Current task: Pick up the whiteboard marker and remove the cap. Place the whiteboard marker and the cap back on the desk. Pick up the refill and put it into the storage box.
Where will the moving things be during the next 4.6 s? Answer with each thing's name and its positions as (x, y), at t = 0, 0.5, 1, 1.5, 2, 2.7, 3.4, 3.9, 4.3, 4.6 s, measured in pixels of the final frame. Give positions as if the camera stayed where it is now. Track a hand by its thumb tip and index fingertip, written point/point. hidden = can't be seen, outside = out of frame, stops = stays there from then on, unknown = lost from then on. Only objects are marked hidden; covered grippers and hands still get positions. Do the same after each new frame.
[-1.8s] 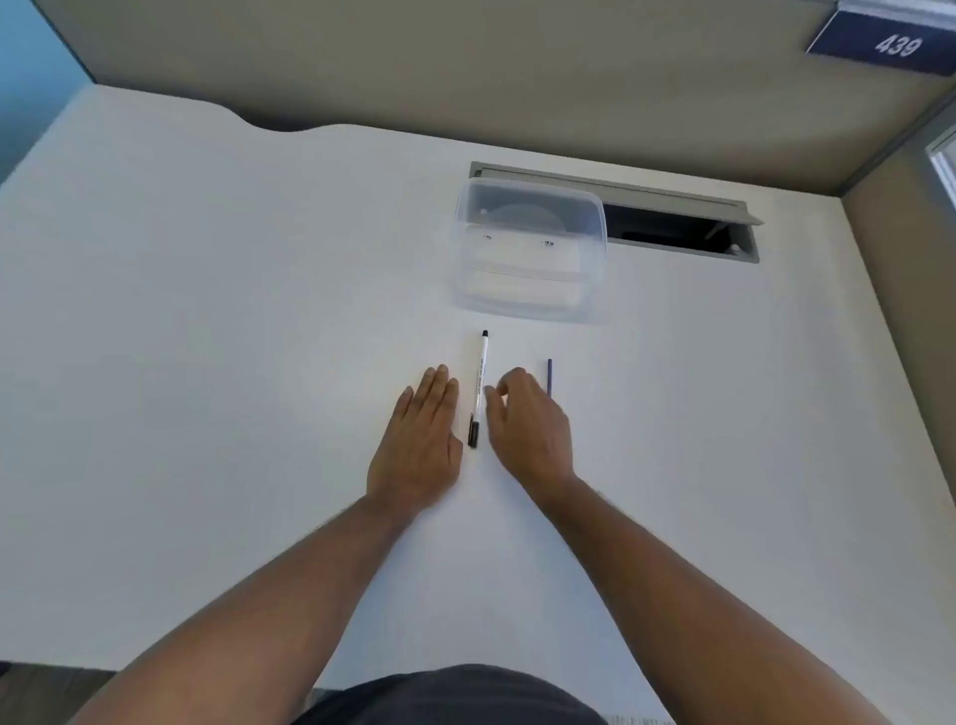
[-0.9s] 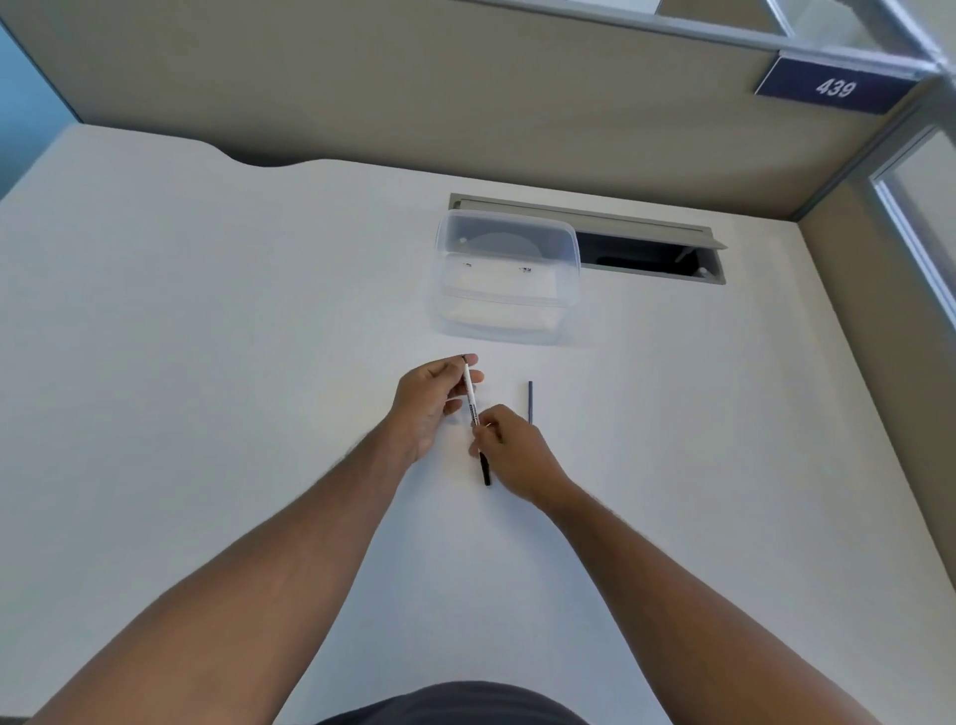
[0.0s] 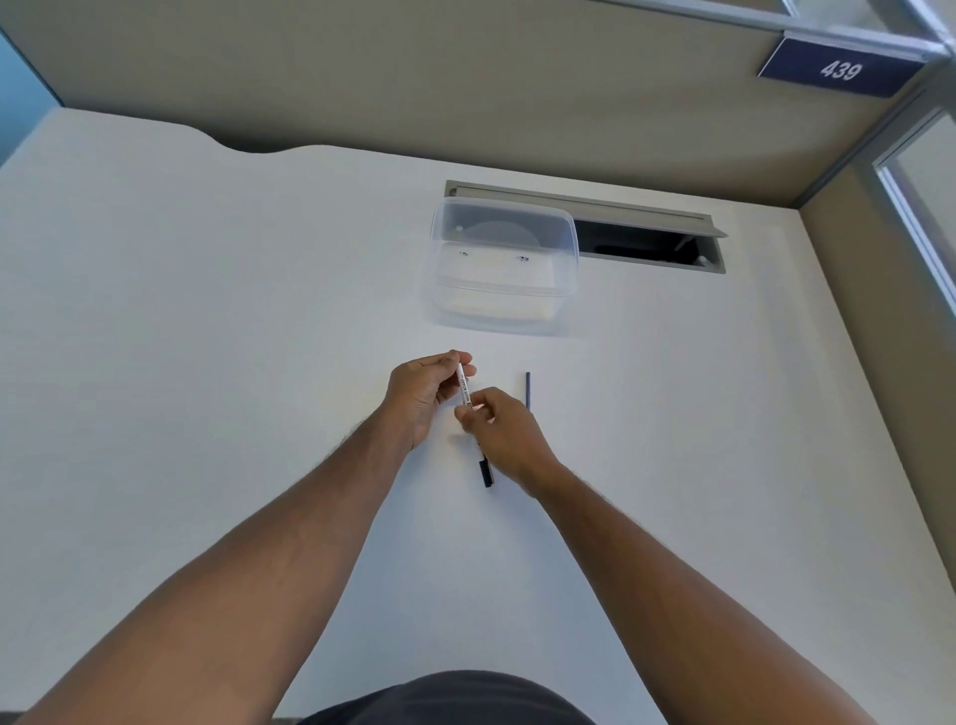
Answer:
white whiteboard marker: (472, 420) (487, 457) (501, 408) (518, 349) (542, 347) (498, 397) (473, 416) stops
small black marker end cap: hidden (449, 366) (448, 380) (447, 393) stops
thin dark ink refill: hidden hidden hidden hidden (499, 377) hidden hidden hidden (502, 397) (506, 407)
left hand: (454, 361)/(468, 362) (443, 347)/(453, 348) (446, 370)/(441, 384) (418, 406)/(430, 375) stops
right hand: (464, 408)/(468, 414) (477, 440)/(489, 447) (512, 403)/(492, 390) (519, 364)/(507, 366) (535, 364)/(523, 358) (510, 409)/(492, 366) (488, 446)/(471, 401) (489, 445)/(471, 395) (514, 405)/(519, 408) (513, 414)/(517, 421)

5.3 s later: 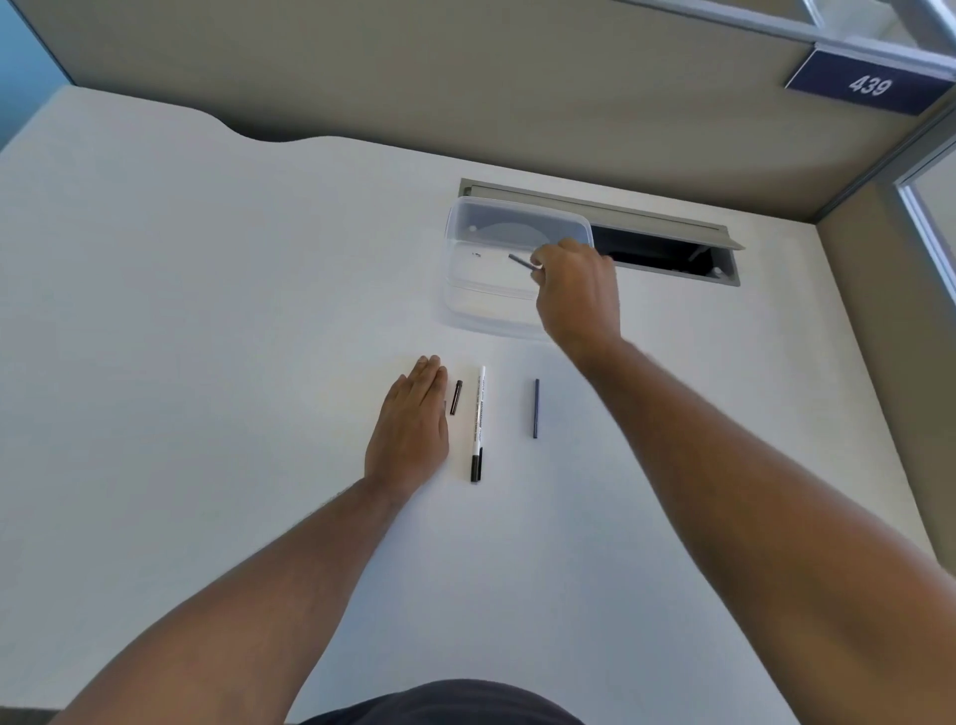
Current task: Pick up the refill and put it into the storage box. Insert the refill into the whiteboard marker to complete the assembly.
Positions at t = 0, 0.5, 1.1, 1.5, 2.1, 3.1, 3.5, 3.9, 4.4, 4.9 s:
white whiteboard marker: (480, 425) (480, 425) (480, 425) (484, 426) (500, 417) (488, 456) stops
thin dark ink refill: (527, 265) (518, 255) (515, 317) stops
thin dark blue ink refill: (536, 408) (536, 408) (536, 408) (536, 408) (536, 408) (539, 412) (538, 388) (529, 359) (518, 364) (509, 396)
left hand: (429, 405)/(437, 373) (428, 405)/(437, 374) (430, 404)/(437, 374) (424, 412)/(437, 373) (456, 399)/(466, 364) (499, 428)/(507, 433) stops
right hand: (546, 271)/(543, 269) (549, 255)/(532, 251) (497, 365)/(500, 374) (481, 421)/(495, 427) (501, 411)/(505, 425) (541, 401)/(548, 417) (542, 395)/(540, 402) (526, 371)/(533, 359) (517, 377)/(539, 320) (520, 371)/(505, 386)

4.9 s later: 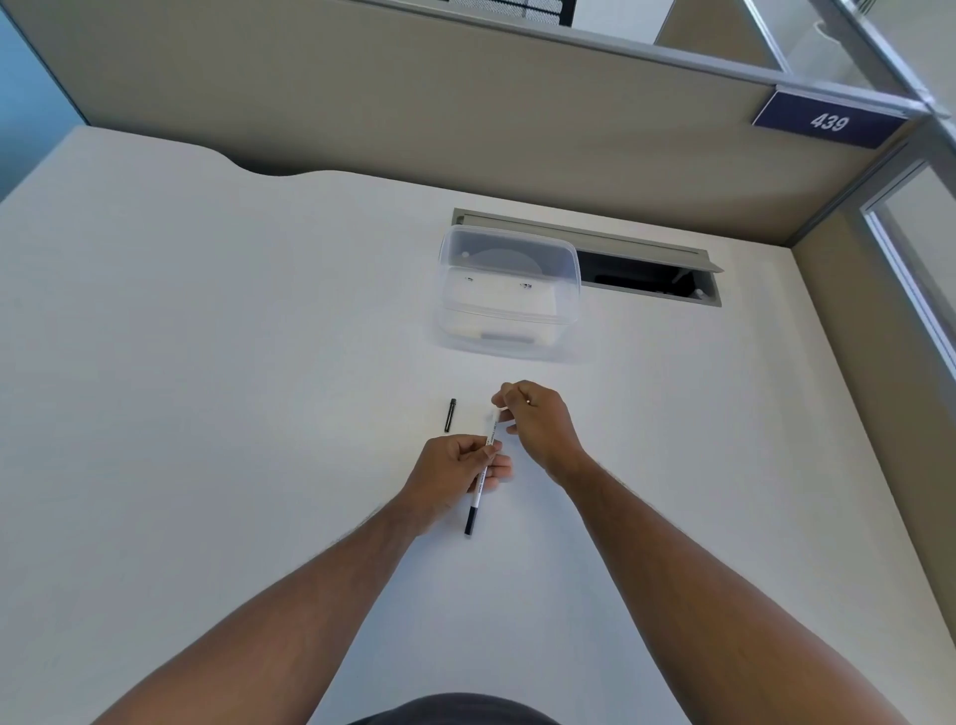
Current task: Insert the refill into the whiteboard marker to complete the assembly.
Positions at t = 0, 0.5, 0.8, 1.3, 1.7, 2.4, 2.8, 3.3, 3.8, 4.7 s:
white whiteboard marker: (482, 474) (463, 472) (447, 471) (447, 474) (452, 473) (450, 474) (451, 474) (450, 477) (450, 479) (470, 455)
small black marker end cap: (450, 416) (450, 416) (448, 407) (468, 402) (469, 396) (468, 396) (467, 408) (465, 412) (472, 405) (484, 393)
left hand: (496, 448)/(501, 455) (475, 449)/(482, 453) (455, 448)/(465, 451) (456, 449)/(465, 452) (462, 451)/(470, 456) (458, 449)/(468, 455) (460, 450)/(468, 455) (458, 454)/(468, 460) (457, 455)/(469, 461) (462, 445)/(471, 456)
right hand: (512, 388)/(498, 403) (489, 404)/(470, 395) (461, 411)/(449, 401) (484, 409)/(472, 401) (471, 390)/(469, 382) (466, 407)/(462, 396) (468, 399)/(461, 404) (469, 410)/(460, 416) (464, 414)/(462, 421) (479, 412)/(480, 417)

